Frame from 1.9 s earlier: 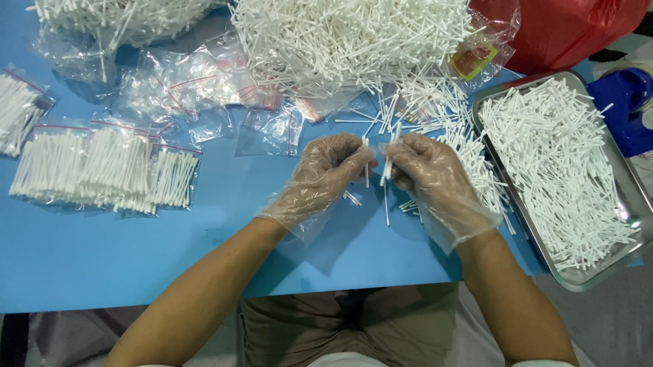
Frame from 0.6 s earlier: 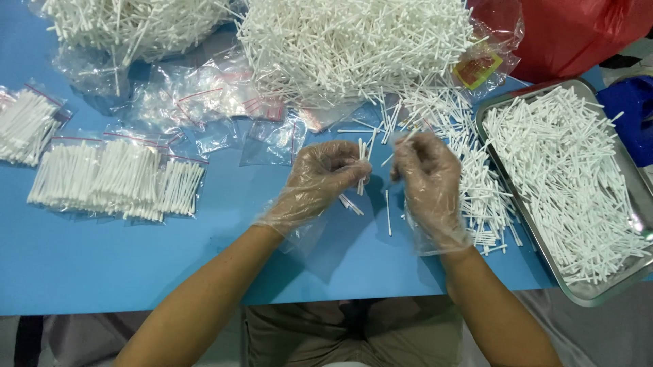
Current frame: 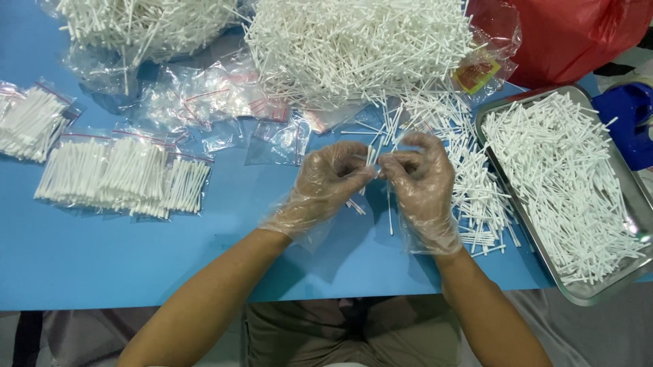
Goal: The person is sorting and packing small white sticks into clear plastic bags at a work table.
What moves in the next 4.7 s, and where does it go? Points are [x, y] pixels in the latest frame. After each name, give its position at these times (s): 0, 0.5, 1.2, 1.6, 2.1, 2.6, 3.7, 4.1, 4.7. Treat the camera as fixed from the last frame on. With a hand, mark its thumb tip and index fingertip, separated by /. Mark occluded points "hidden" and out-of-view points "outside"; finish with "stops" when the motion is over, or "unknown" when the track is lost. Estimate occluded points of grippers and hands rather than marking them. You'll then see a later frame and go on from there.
bunch of white cotton swabs: [367, 168] [369, 168] [368, 167] [359, 190] [349, 194] [342, 201] [349, 190] stops
left hand: [377, 168]/[373, 153] [381, 171]/[379, 151] [373, 171]/[370, 161] [345, 187]/[338, 197] [345, 211]/[333, 206] [359, 228]/[334, 197] [390, 225]/[395, 217] [392, 204]/[385, 213] [419, 171]/[419, 178]
right hand: [381, 156]/[394, 138] [379, 160]/[377, 167] [365, 178]/[365, 188] [358, 201]/[361, 212] [352, 201]/[358, 212] [373, 204]/[369, 208] [426, 254]/[427, 248] [497, 235]/[498, 230] [427, 223]/[447, 231]

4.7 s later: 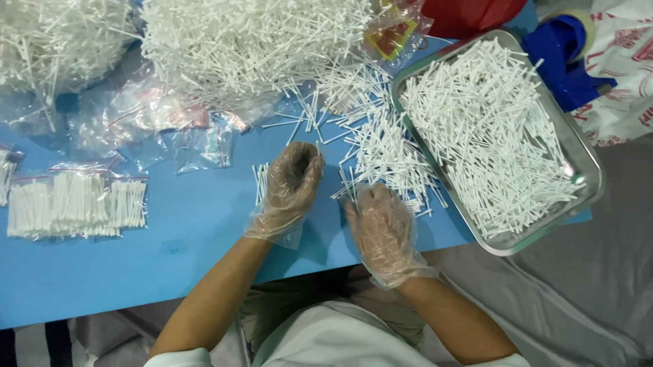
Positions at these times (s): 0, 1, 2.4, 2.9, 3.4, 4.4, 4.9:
bunch of white cotton swabs: hidden [316, 166] [329, 179] [327, 176] [336, 185] [331, 176] [326, 172]
left hand: [318, 154]/[322, 160] [322, 161]/[327, 169] [340, 177]/[347, 177] [336, 176]/[344, 175] [345, 183]/[349, 185] [337, 184]/[344, 185] [333, 175]/[339, 181]
right hand: [345, 197]/[363, 201] [356, 186]/[359, 194] [367, 224]/[365, 222] [355, 195]/[354, 203] [344, 182]/[350, 188] [402, 231]/[390, 219] [378, 208]/[376, 205]

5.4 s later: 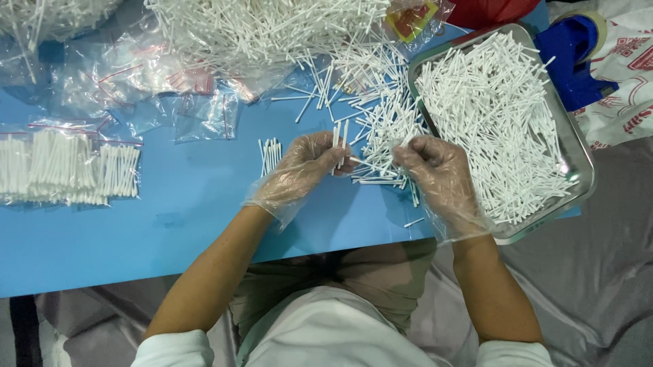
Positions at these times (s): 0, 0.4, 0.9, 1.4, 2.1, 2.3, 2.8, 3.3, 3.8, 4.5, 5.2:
bunch of white cotton swabs: [340, 144] [339, 140] [340, 141] [345, 148] [353, 143] [353, 142] [350, 145] [349, 147] [347, 147] [336, 151] [338, 184]
left hand: [348, 145]/[355, 153] [345, 146]/[353, 153] [345, 146]/[354, 152] [348, 150]/[354, 161] [351, 151]/[360, 155] [353, 149]/[360, 154] [352, 146]/[363, 152] [351, 146]/[362, 149] [356, 151]/[363, 148] [344, 151]/[350, 154] [344, 186]/[355, 189]
right hand: [392, 147]/[397, 161] [379, 134]/[387, 148] [357, 143]/[362, 152] [352, 159]/[352, 159] [341, 143]/[353, 149] [341, 142]/[354, 153] [342, 143]/[355, 152] [337, 146]/[347, 152] [344, 145]/[344, 150] [377, 139]/[380, 145] [352, 173]/[347, 150]

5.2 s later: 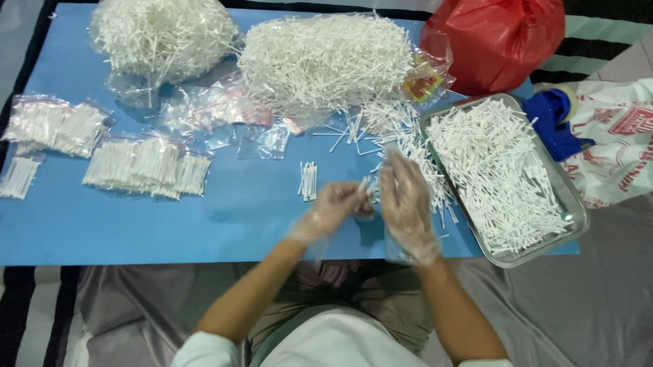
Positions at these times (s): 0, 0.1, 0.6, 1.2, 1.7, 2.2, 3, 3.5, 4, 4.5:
bunch of white cotton swabs: [363, 191] [362, 206] [335, 197] [309, 173] hidden hidden hidden hidden hidden hidden
left hand: [368, 191]/[376, 196] [364, 204]/[374, 215] [330, 203]/[337, 216] [311, 187]/[291, 175] [316, 192]/[299, 176] [336, 194]/[333, 183] [376, 196]/[383, 188] [368, 196]/[371, 191] [367, 192]/[371, 197] [374, 200]/[380, 204]
right hand: [377, 170]/[373, 159] [368, 193]/[364, 189] [317, 193]/[318, 205] [311, 160]/[316, 166] [316, 168]/[314, 167] [382, 191]/[388, 180] [393, 187]/[398, 186] [418, 240]/[417, 227] [390, 196]/[387, 195] [377, 195]/[376, 188]

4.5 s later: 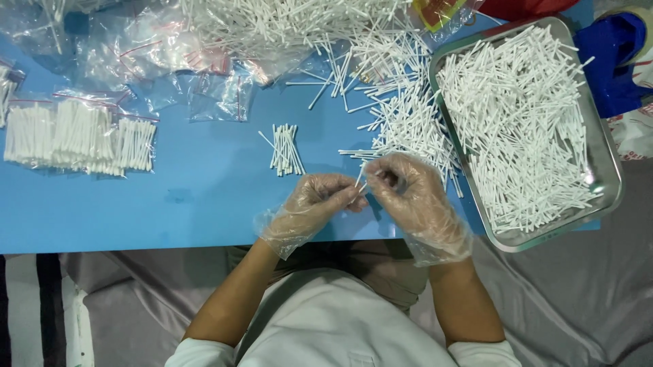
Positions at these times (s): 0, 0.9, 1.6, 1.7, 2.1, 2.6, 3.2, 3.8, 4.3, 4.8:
bunch of white cotton swabs: [359, 181] [356, 189] [353, 185] [354, 185] [349, 181] [354, 190] [345, 184] [341, 178] [339, 179] [346, 190]
left hand: [362, 189]/[369, 191] [361, 190]/[366, 205] [356, 187]/[363, 201] [356, 188]/[362, 201] [353, 182]/[360, 195] [358, 194]/[362, 203] [349, 189]/[357, 195] [344, 183]/[351, 189] [345, 182]/[352, 189] [348, 192]/[356, 200]
right hand: [366, 180]/[365, 170] [415, 167]/[417, 158] [406, 159]/[411, 154] [411, 155]/[414, 158] [410, 184]/[409, 183] [390, 195]/[393, 198] [381, 168]/[383, 154] [367, 154]/[369, 153] [364, 163]/[371, 174] [346, 175]/[348, 183]

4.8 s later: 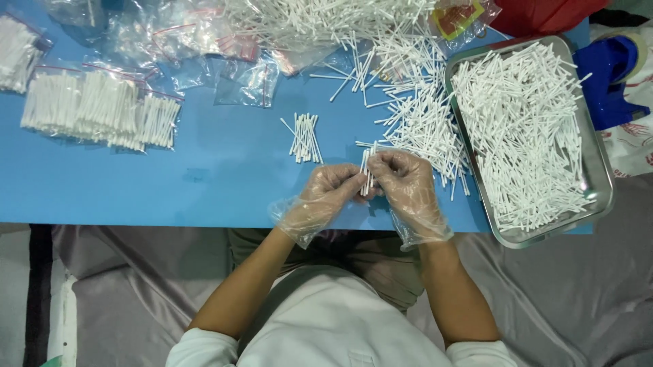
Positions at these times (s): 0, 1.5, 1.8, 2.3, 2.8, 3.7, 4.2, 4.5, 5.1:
bunch of white cotton swabs: [304, 138] [300, 122] [298, 114] [299, 127] stops
bunch of white cotton swabs: [367, 171] [312, 125] hidden hidden hidden hidden hidden hidden hidden
small clear zip bag: [245, 84] [245, 84] [245, 84] [243, 72] [243, 73] [328, 60] [327, 79] [325, 78] [320, 80]
left hand: [370, 173]/[376, 181] [294, 126]/[285, 114] [300, 134]/[290, 119] [269, 84]/[245, 81] [250, 89]/[248, 98] [321, 57]/[315, 63] [338, 97]/[328, 35] [332, 95]/[331, 38] [324, 88]/[325, 36]
right hand: [369, 156]/[369, 165] [321, 125]/[326, 128] [316, 129]/[319, 128] [328, 141]/[328, 133] [319, 135]/[320, 129] [337, 52]/[337, 62] [330, 62]/[323, 63] [325, 62]/[321, 64] [310, 77]/[310, 77]

